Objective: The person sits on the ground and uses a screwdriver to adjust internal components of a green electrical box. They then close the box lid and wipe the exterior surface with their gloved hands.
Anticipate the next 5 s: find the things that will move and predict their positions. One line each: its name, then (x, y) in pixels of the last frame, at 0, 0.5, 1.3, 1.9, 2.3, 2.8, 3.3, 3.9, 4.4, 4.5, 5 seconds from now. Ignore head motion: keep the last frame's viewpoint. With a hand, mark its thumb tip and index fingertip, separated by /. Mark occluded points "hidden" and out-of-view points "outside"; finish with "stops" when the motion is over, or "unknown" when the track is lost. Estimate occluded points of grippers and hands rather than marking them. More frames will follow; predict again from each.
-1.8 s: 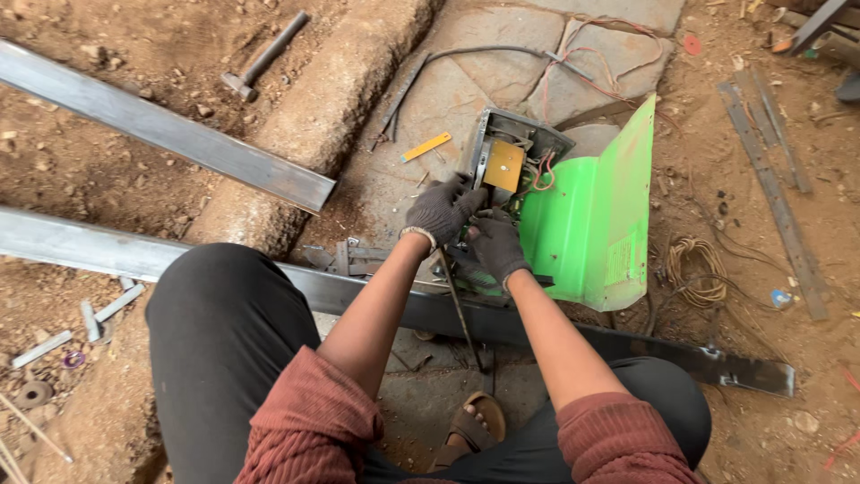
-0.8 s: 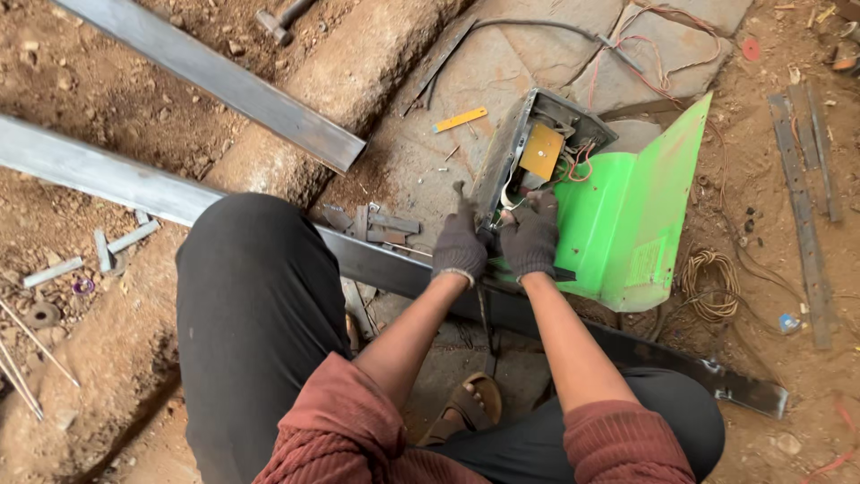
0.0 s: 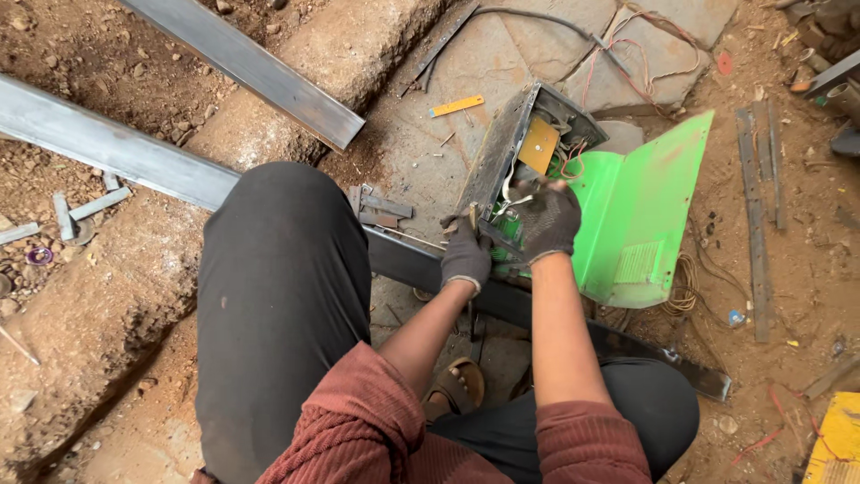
open electrical box with green interior: (529, 181) (526, 185) (523, 194) (524, 189) (521, 194) (525, 194) (528, 199) (532, 194) (530, 190) stops
green sheet-metal lid: (634, 215) (625, 214) (612, 220) (622, 213) (619, 220) (616, 223) (617, 237) stops
small white strip: hidden hidden hidden (544, 226) (613, 211) (605, 220) hidden hidden hidden hidden hidden
left hand: (487, 235)/(464, 211) (502, 230)/(451, 223) (490, 232)/(460, 233) (493, 231)/(467, 232) (493, 229)/(469, 228) (492, 228)/(466, 230) (495, 233)/(462, 230) (493, 232)/(468, 228) (499, 230)/(476, 227) (498, 228)/(481, 228) (497, 231)/(468, 229)
right hand: (558, 185)/(554, 187) (542, 177)/(552, 178) (547, 184)/(542, 188) (595, 209)/(594, 207) (604, 203)/(586, 215) (594, 218)/(582, 228) (532, 249)/(553, 227) (513, 255)/(516, 253) (499, 239)/(504, 235) (496, 235)/(495, 224) (514, 244)/(517, 238)

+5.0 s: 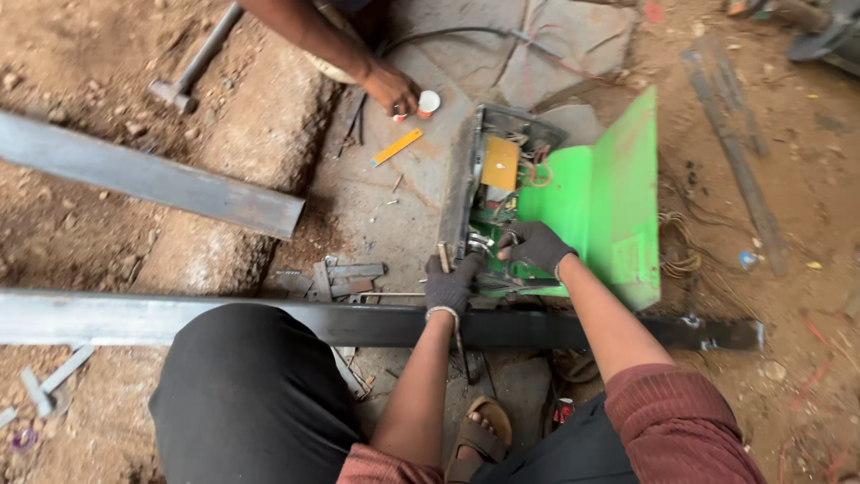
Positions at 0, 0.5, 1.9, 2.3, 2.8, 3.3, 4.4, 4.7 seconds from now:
open electrical box with green interior: (500, 202) (503, 209) (511, 217) stops
long metal screwdriver rod: (456, 312) (459, 316) (468, 325) stops
left hand: (479, 260)/(452, 264) (480, 263)/(456, 265) (489, 270)/(470, 260) (489, 273)/(470, 263) (494, 271)/(467, 258) (493, 271)/(464, 260) (492, 266)/(450, 260) (493, 265)/(465, 266)
right hand: (504, 257)/(504, 249) (514, 261)/(520, 265) (502, 218)/(496, 224) (507, 211)/(484, 218) (484, 235)/(475, 241) (508, 219)/(501, 221) (518, 227)/(516, 230) (507, 264)/(506, 262)

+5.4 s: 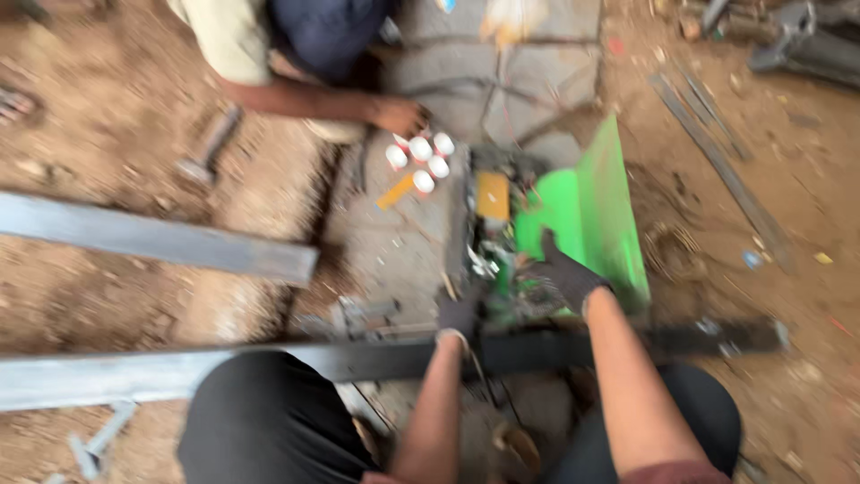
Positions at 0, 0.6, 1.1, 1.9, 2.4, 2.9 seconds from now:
open electrical box with green interior: (497, 235) (499, 247) (505, 252) (503, 245) stops
long metal screwdriver rod: (469, 339) (476, 337) (502, 364) (505, 364) (503, 358) (489, 344)
left hand: (483, 289)/(452, 291) (482, 288)/(466, 292) (463, 296)/(486, 293) (464, 297)/(487, 297) (464, 295)/(487, 311) (481, 298)/(490, 316)
right hand: (529, 256)/(526, 270) (486, 271)/(486, 275) (497, 298)/(503, 303) (514, 311)/(524, 324) (510, 301)/(524, 294) (514, 305)/(526, 303)

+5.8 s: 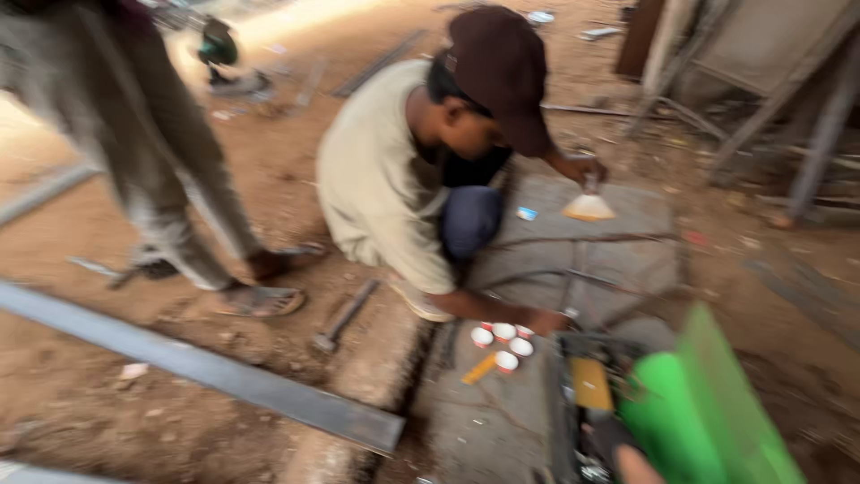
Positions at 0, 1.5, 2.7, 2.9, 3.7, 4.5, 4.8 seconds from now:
open electrical box with green interior: (598, 417) (642, 463) (641, 467) (641, 464) (639, 463) (638, 462) (634, 458)
left hand: (582, 456)/(572, 456) outside outside outside outside outside outside
right hand: (581, 419)/(593, 434) outside outside outside outside/(641, 480) outside outside

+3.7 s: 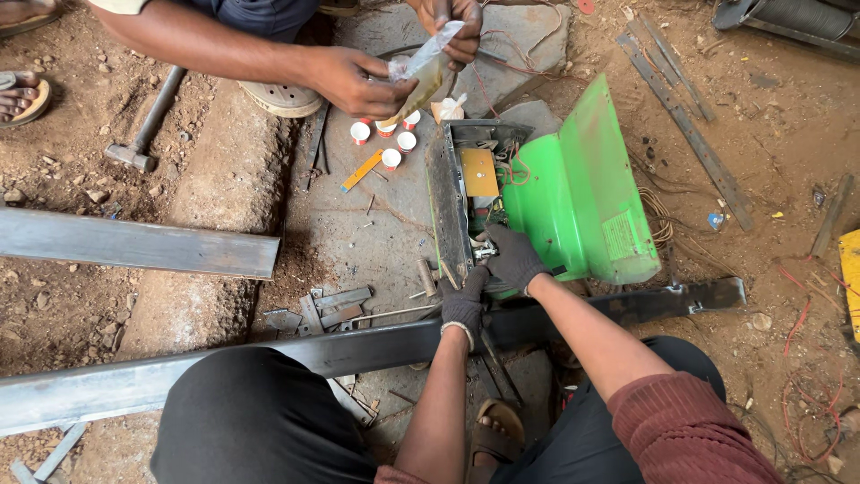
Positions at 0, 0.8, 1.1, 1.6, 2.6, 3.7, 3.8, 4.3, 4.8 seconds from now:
left hand: (484, 269)/(463, 268) (483, 267)/(460, 269) (480, 266)/(460, 267) (479, 263)/(478, 275) (472, 266)/(451, 268) (468, 262)/(479, 280) (467, 262)/(478, 281) (467, 259)/(474, 272) (469, 259)/(462, 267)
right hand: (485, 259)/(485, 225) (487, 265)/(472, 234) (487, 264)/(473, 234) (485, 261)/(479, 237) (477, 250)/(471, 236) (468, 256)/(479, 233) (468, 255)/(477, 233) (468, 250)/(476, 229) (472, 250)/(476, 225)

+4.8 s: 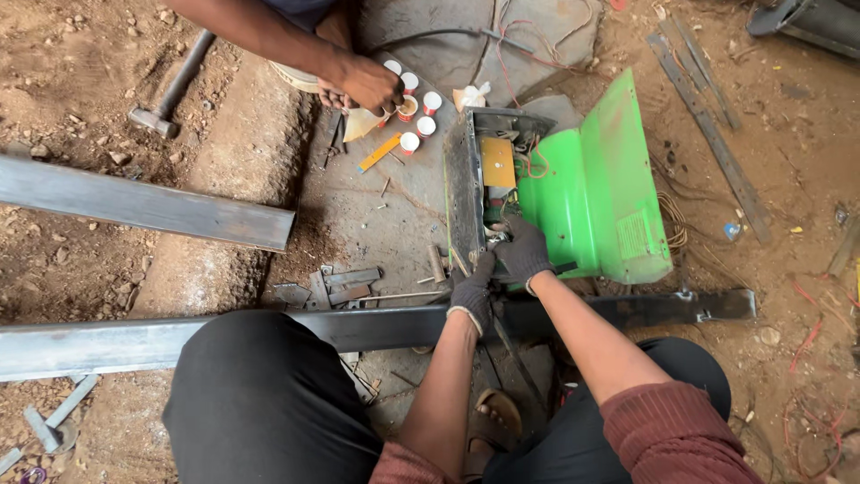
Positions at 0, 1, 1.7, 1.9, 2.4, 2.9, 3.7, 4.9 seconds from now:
open electrical box with green interior: (501, 202) (498, 205) (503, 208) (500, 213) (490, 229) (491, 229) (491, 229) (493, 216)
green sheet-metal lid: (601, 192) (601, 192) (605, 205) (605, 210) (585, 234) (585, 231) (585, 231) (553, 194)
long metal screwdriver rod: (499, 328) (486, 319) (486, 321) (483, 330) (470, 338) (476, 351) (476, 347) (472, 329)
left hand: (490, 254)/(481, 262) (487, 262)/(477, 268) (473, 266)/(470, 270) (467, 278)/(479, 284) (455, 301)/(461, 304) (469, 326)/(467, 327) (477, 327)/(473, 327) (488, 261)/(469, 255)
right hand: (492, 246)/(498, 221) (510, 228)/(502, 223) (551, 276)/(563, 248) (556, 293)/(565, 275) (506, 363)/(515, 341) (470, 386)/(488, 361) (681, 244)/(669, 240) (544, 264)/(565, 221)

